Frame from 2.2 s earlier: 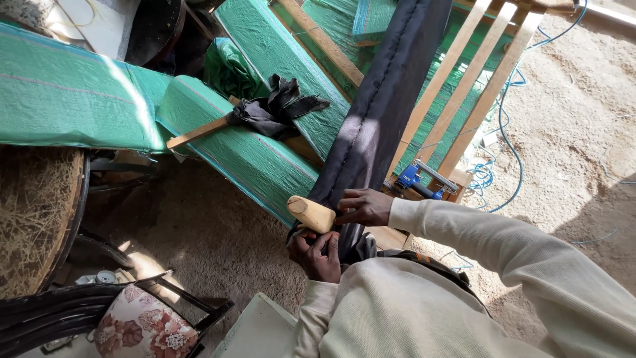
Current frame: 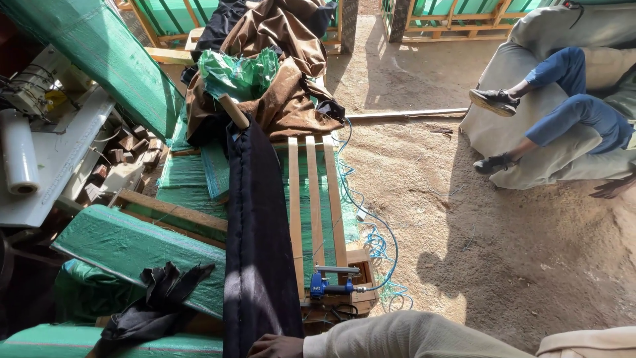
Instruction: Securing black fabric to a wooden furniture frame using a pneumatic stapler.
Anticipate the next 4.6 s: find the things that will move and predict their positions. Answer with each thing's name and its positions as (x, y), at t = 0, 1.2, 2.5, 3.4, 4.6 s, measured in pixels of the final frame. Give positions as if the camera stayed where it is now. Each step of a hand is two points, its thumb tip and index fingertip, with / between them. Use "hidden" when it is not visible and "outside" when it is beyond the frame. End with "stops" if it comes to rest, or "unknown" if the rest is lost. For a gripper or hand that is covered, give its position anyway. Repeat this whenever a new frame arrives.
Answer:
blue pneumatic stapler: (329, 283) (329, 283) (325, 280) (304, 326) outside
left hand: (271, 321)/(268, 329) outside outside outside outside
right hand: outside outside (336, 296)/(330, 286) (313, 333)/(308, 317) outside

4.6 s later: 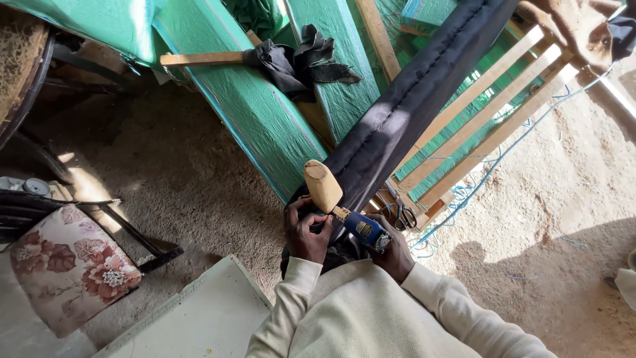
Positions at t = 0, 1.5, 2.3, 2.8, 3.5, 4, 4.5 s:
blue pneumatic stapler: (365, 230) (356, 239) (376, 233) (373, 225) (379, 230) stops
left hand: (330, 217)/(326, 220) (325, 220)/(323, 219) (335, 213)/(310, 199) (333, 210)/(309, 184) stops
right hand: (360, 242)/(362, 214) (358, 249)/(355, 222) (370, 239)/(370, 214) stops

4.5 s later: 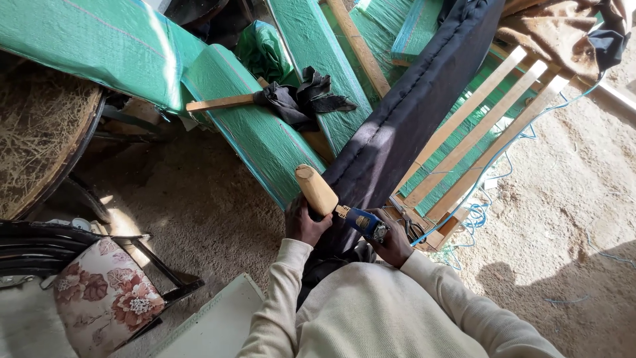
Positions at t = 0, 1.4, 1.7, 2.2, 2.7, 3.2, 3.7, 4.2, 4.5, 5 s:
blue pneumatic stapler: (365, 223) (380, 191) (370, 180) (358, 181) (357, 185) (359, 169) (344, 178) (348, 174) (407, 208) (407, 245)
right hand: (363, 234)/(361, 210) (382, 204)/(380, 184) (372, 188)/(367, 176) (365, 181)/(356, 171) (363, 184)/(356, 172) (368, 171)/(367, 162) (365, 176)/(353, 167) (369, 182)/(362, 167) (417, 216)/(417, 190) (416, 256)/(413, 233)

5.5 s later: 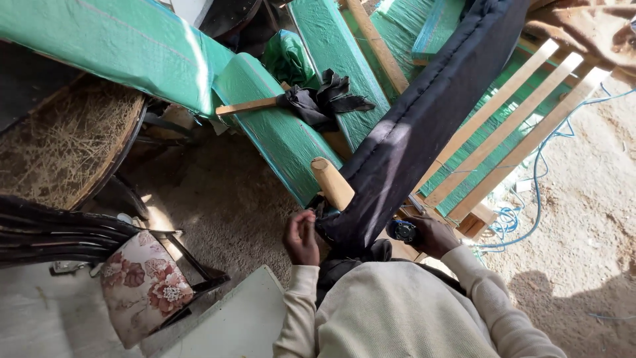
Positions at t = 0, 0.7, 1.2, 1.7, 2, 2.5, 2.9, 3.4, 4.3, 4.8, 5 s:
blue pneumatic stapler: (403, 231) (419, 232) (437, 222) (443, 222) (444, 220) stops
left hand: (312, 215)/(311, 212) (300, 189)/(301, 191) (309, 197)/(309, 191) (309, 202)/(322, 201) (331, 203)/(318, 208) (317, 202)/(314, 204) (312, 203)/(306, 205) (310, 204)/(309, 204) (312, 205)/(305, 205) (308, 208)/(308, 207) (306, 208)/(306, 206)
right hand: (409, 241)/(403, 220) (421, 242)/(419, 225) (432, 230)/(441, 207) (437, 228)/(445, 204) (434, 226)/(446, 204) (422, 213)/(436, 199) (375, 202)/(370, 189) (335, 243)/(326, 223) (319, 247)/(310, 217) (309, 230)/(305, 220) (309, 235)/(305, 223)

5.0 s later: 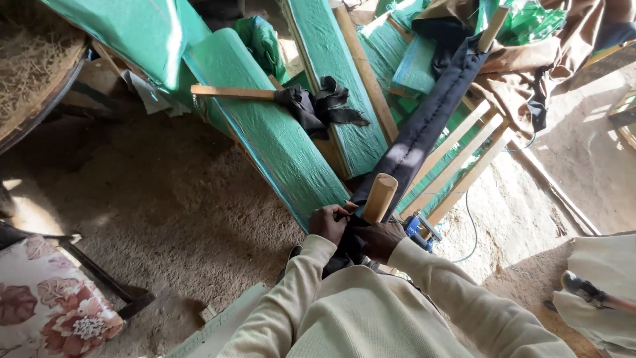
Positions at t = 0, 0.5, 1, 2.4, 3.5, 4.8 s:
blue pneumatic stapler: (421, 232) (421, 232) (421, 232) (421, 232) (416, 227) (446, 232)
left hand: (346, 217)/(346, 215) (357, 226)/(346, 217) (354, 226)/(343, 220) (360, 223)/(347, 210) stops
right hand: (363, 247)/(351, 234) (370, 261)/(361, 244) (374, 253)/(366, 227) (388, 258)/(375, 227) (414, 238)/(423, 232) (460, 243)/(468, 236)

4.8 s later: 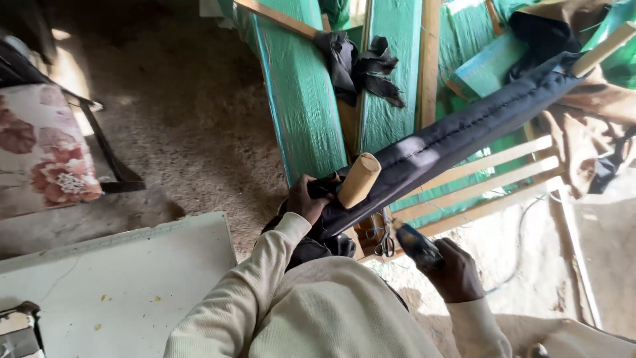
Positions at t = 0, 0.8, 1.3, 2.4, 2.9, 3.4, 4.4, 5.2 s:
blue pneumatic stapler: (417, 246) (353, 203) (346, 202) (358, 211) (351, 206) (353, 206) (372, 214) (409, 265)
left hand: (334, 197)/(318, 184) (329, 199)/(315, 186) (330, 199)/(315, 186) (330, 202)/(315, 188) (326, 203)/(318, 190) (324, 200)/(318, 190) (320, 199)/(317, 184) (337, 204)/(338, 201)
right hand: (419, 261)/(431, 258) (349, 217)/(364, 202) (344, 217)/(359, 201) (354, 224)/(369, 212) (347, 221)/(361, 205) (352, 218)/(363, 202) (366, 227)/(383, 210) (403, 282)/(413, 274)

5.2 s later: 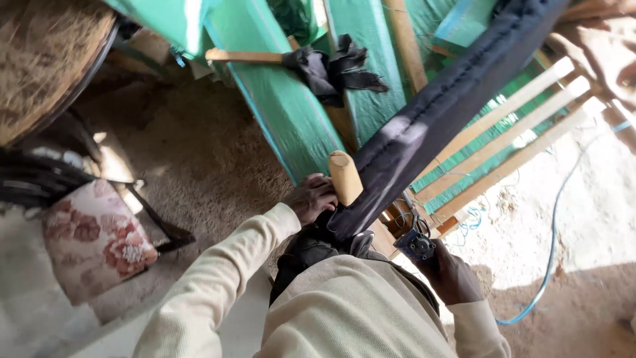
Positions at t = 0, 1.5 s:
blue pneumatic stapler: (416, 244) (357, 226)
left hand: (333, 206)/(333, 204) (316, 194)/(320, 196)
right hand: (415, 261)/(424, 251) (358, 241)/(365, 220)

